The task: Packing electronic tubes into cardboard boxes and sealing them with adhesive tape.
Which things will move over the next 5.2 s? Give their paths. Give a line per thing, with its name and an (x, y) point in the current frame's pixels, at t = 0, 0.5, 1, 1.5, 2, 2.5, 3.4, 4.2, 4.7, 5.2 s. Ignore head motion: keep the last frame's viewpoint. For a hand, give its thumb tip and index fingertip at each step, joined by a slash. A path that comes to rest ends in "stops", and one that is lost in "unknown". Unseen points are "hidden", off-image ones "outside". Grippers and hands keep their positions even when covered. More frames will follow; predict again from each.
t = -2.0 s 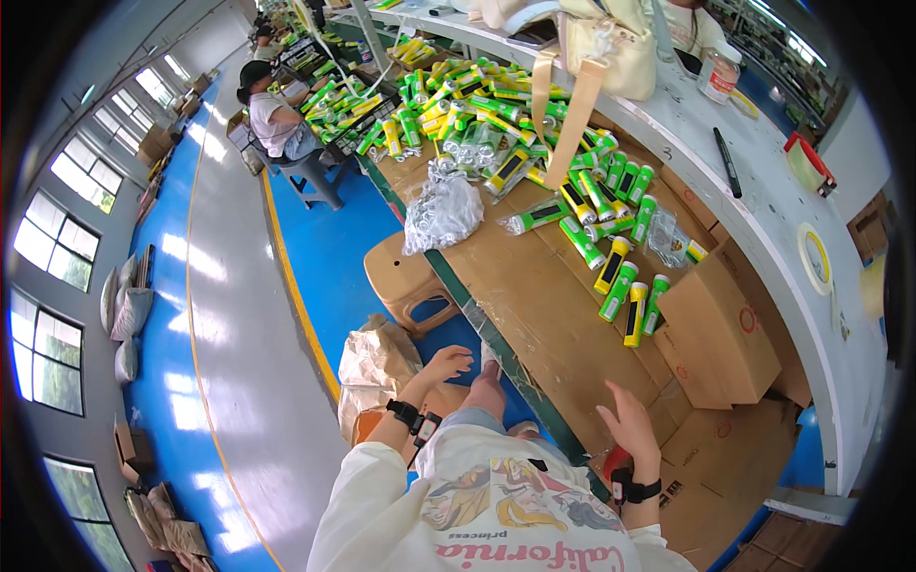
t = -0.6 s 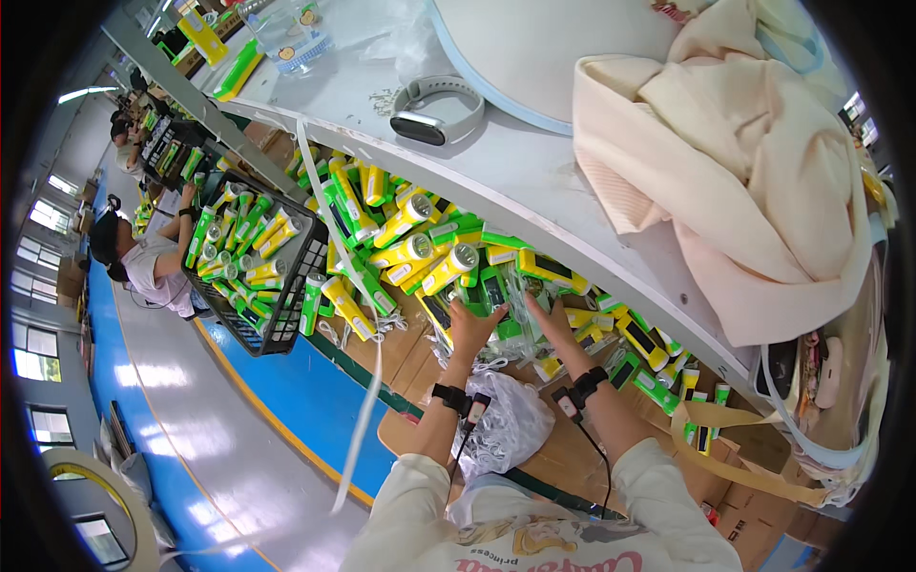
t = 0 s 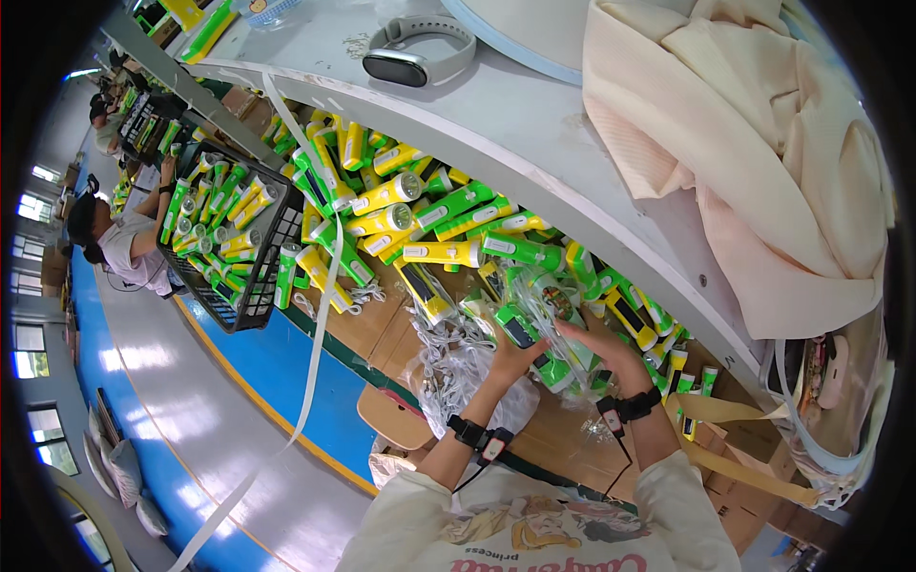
bunch of plastic-wrapped green flashlights: (548, 329) (654, 350) (614, 323) (624, 311) stops
plastic-wrapped yellow flashlight: (425, 290) (425, 290) (425, 290) (430, 288) (440, 305) (475, 336) (494, 372) (514, 374) (540, 374) (567, 354)
plastic-wrapped green flashlight: hidden (485, 321) (485, 321) (482, 314) (490, 318) (501, 329) (540, 362) (630, 335) (658, 341) (658, 341)
plastic-wrapped yellow flashlight: (568, 356) (568, 356) (568, 356) (568, 356) (568, 356) (568, 356) (568, 356) (568, 356) (577, 376) (591, 378)
left hand: (548, 342)/(519, 313) (659, 347)/(637, 297) (533, 314)/(534, 300) (454, 293)/(413, 284) (432, 304)/(440, 298) (454, 351)/(469, 339) (494, 394)/(485, 360) (532, 406)/(504, 362) (550, 402)/(524, 369) (584, 384)/(570, 360)
right hand: (559, 325)/(572, 303) (680, 349)/(694, 333) (650, 302)/(663, 287) (494, 337)/(501, 307) (510, 335)/(512, 293) (507, 354)/(531, 310) (536, 384)/(561, 339) (624, 323)/(642, 312) (566, 403)/(591, 379) (584, 412)/(624, 382)

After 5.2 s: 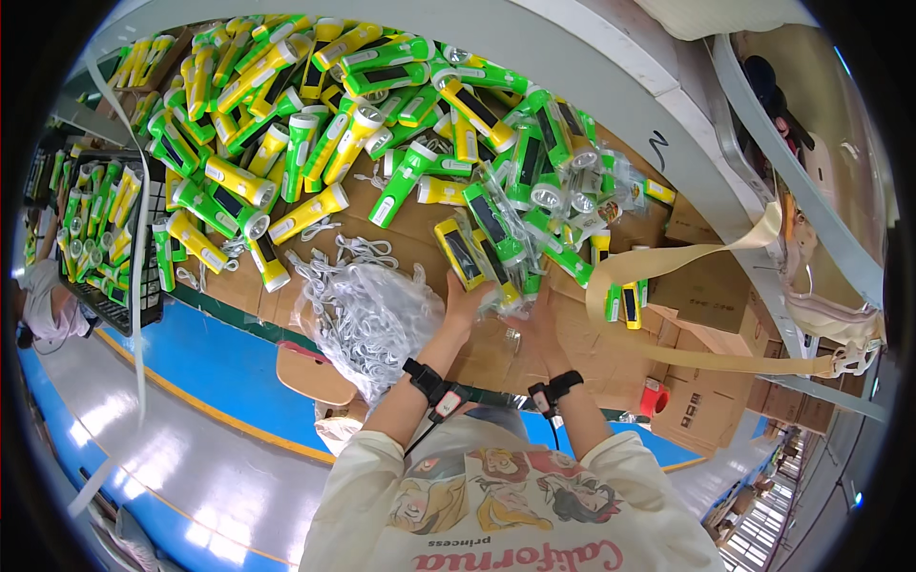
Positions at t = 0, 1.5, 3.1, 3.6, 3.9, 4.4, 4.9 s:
cardboard box with red logo: (711, 293) (711, 293) (711, 293) (711, 293) (711, 293) (711, 293) (730, 298)
bunch of plastic-wrapped green flashlights: (518, 193) (536, 152) (573, 173) stops
plastic-wrapped yellow flashlight: (462, 253) (502, 163) hidden hidden hidden hidden hidden
left hand: (492, 283)/(471, 262) (530, 188)/(479, 152) (522, 285)/(521, 281) (617, 395)/(615, 391) (613, 392)/(611, 386) (642, 355)/(646, 340) (673, 361)/(688, 325)
right hand: (503, 316)/(539, 274) (525, 181)/(553, 159) (591, 308)/(602, 287) (648, 423)/(659, 411) (672, 449)/(681, 441) (692, 433)/(709, 426) (706, 423)/(713, 423)

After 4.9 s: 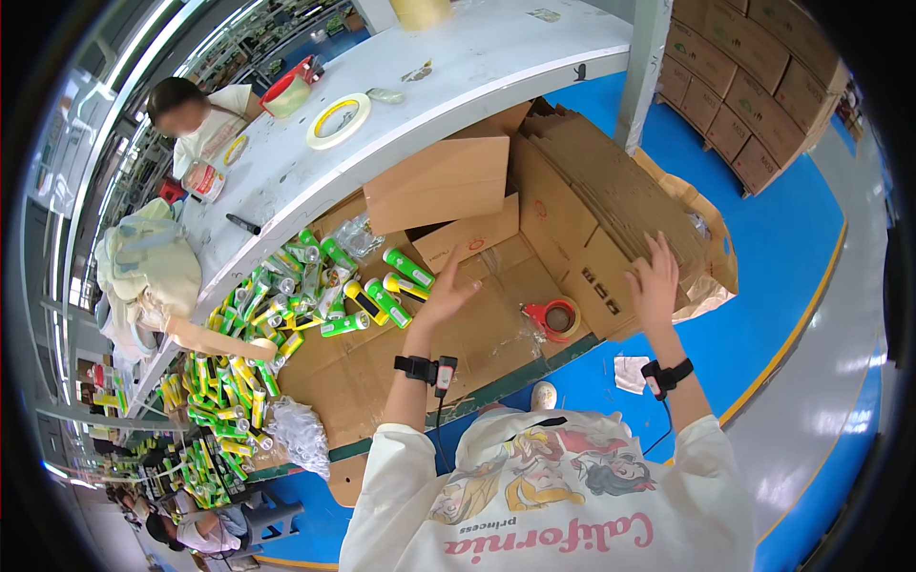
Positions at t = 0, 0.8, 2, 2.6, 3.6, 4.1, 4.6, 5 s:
small plain cardboard box: hidden (448, 396) (436, 400) (432, 390) (425, 380) (427, 381) (410, 384) (410, 384)
red tape dispenser with clear tape: (552, 319) (552, 319) (552, 319) (552, 319) (566, 314) (459, 369) (440, 369) (432, 374)
cardboard box with red logo: (438, 186) (412, 218) stops
left hand: (478, 287)/(459, 246) (351, 420)/(368, 390) (389, 435)/(399, 417) (360, 379)/(361, 359) (372, 384)/(364, 369) (372, 385)/(366, 371) (376, 382)/(390, 383) (388, 370)/(396, 381)
right hand: (634, 273)/(641, 262) (555, 391)/(556, 387) (473, 427)/(477, 390) (471, 390)/(493, 360) (553, 325)/(570, 310) (445, 367)/(456, 363) (426, 370)/(434, 366) (417, 373)/(429, 366)

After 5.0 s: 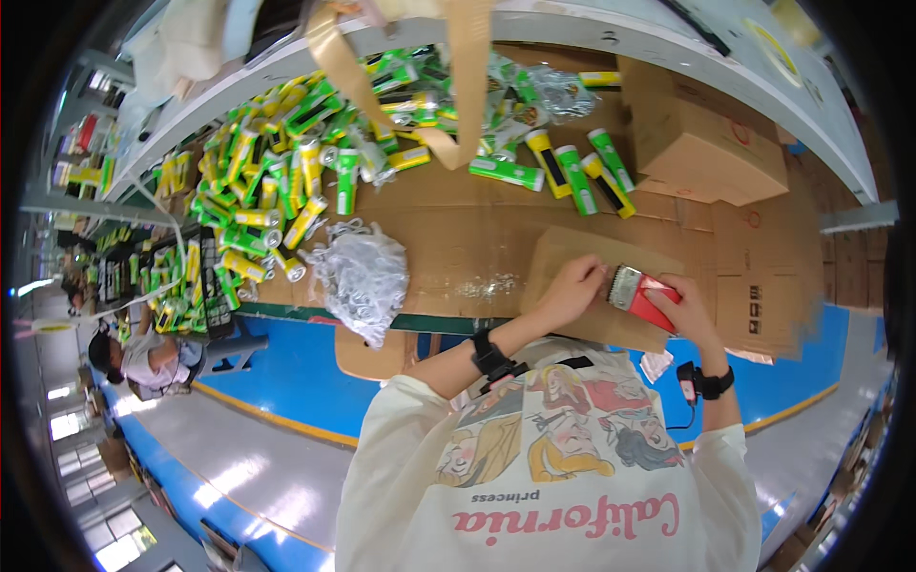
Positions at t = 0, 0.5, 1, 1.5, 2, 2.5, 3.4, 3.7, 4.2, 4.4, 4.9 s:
red tape dispenser with clear tape: (644, 297) (652, 288) (662, 294) (734, 338) (742, 375) (801, 352) (795, 319) (687, 263) (644, 257) (635, 258) (628, 265)
left hand: (606, 267)/(602, 282) (538, 229)/(533, 244) (507, 241)/(489, 262) (547, 337)/(516, 266) (561, 282)/(573, 208) (539, 255)/(519, 187) (580, 309)/(589, 264) (569, 288)/(590, 260) (570, 290)/(588, 264) (577, 287)/(586, 256) (552, 287)/(546, 281)
right hand: (649, 293)/(650, 289) (657, 289)/(665, 286) (665, 295)/(674, 293) (742, 352)/(754, 345) (742, 400)/(757, 379) (787, 391)/(820, 381) (793, 375)/(829, 323) (703, 273)/(699, 264) (673, 243)/(645, 246) (665, 243)/(632, 241) (662, 242)/(632, 245)

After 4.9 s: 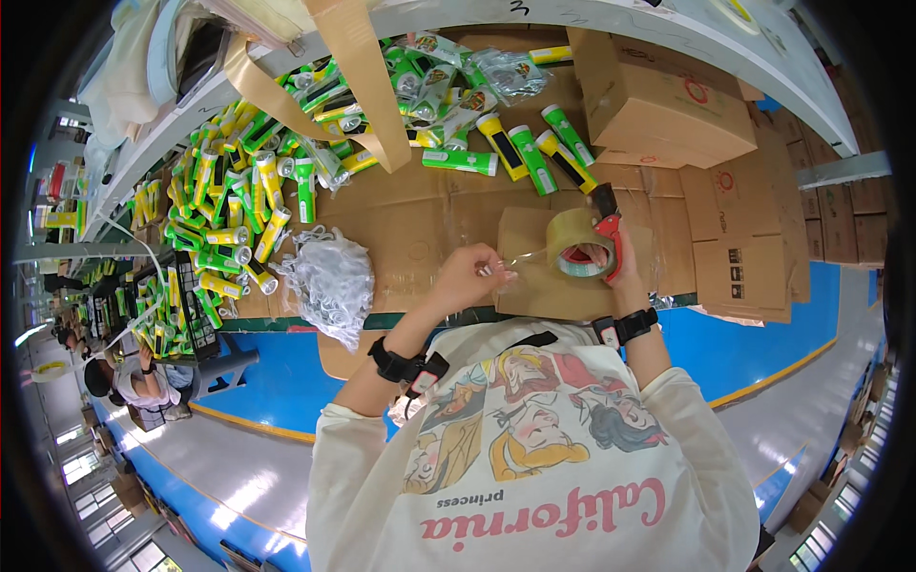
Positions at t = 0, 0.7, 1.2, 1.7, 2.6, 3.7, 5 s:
small plain cardboard box: (572, 265) (572, 265) (572, 265) (572, 265) (581, 269) (603, 261) (572, 262)
red tape dispenser with clear tape: (587, 240) (594, 259) (637, 269) (643, 276) (637, 275) (803, 310) (643, 245)
left hand: (509, 272)/(502, 267) (435, 261)/(436, 254) (477, 253)/(478, 249) (487, 264)/(490, 249) (572, 225)/(574, 212) (575, 299)/(588, 249) (581, 319)/(587, 283)
right hand: (623, 213)/(591, 220) (612, 238)/(602, 246) (636, 260)/(641, 265) (641, 263)/(652, 272) (635, 264)/(646, 269) (821, 315)/(823, 280) (668, 234)/(654, 254)

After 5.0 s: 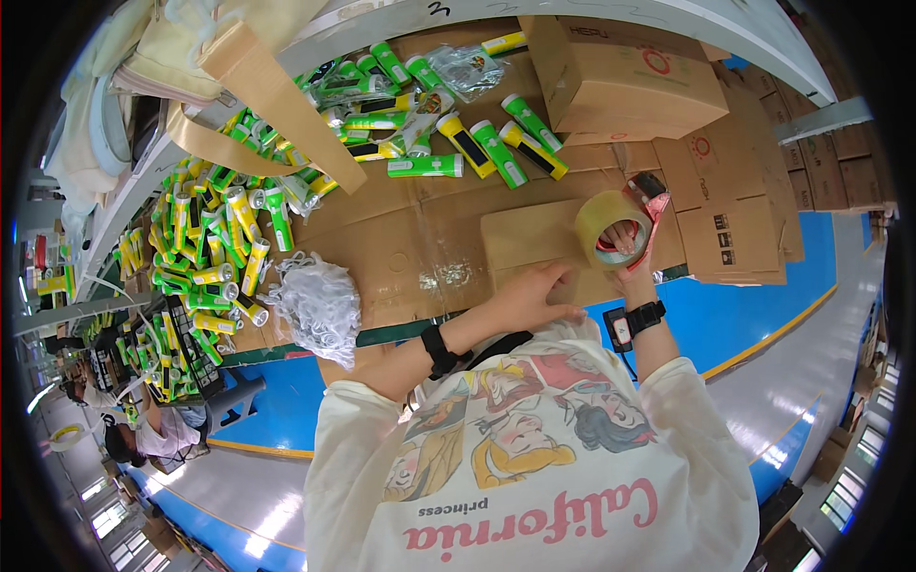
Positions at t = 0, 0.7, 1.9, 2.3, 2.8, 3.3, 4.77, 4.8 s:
red tape dispenser with clear tape: (623, 226) (614, 225) (613, 230) (598, 240) (589, 252) (597, 260) (558, 274) (558, 276)
left hand: (567, 311)/(568, 273) (608, 289)/(606, 278) (556, 276)/(557, 258) (482, 279)/(460, 260) (399, 277)/(363, 252) (442, 283)/(425, 271) (639, 286)/(624, 283) (642, 286)/(624, 282)
right hand: (647, 211)/(635, 233) (646, 211)/(628, 232) (643, 210)/(626, 238) (636, 212)/(603, 226) (607, 227)/(590, 228) (597, 248)/(596, 250) (568, 271)/(583, 267) (567, 266)/(583, 264)

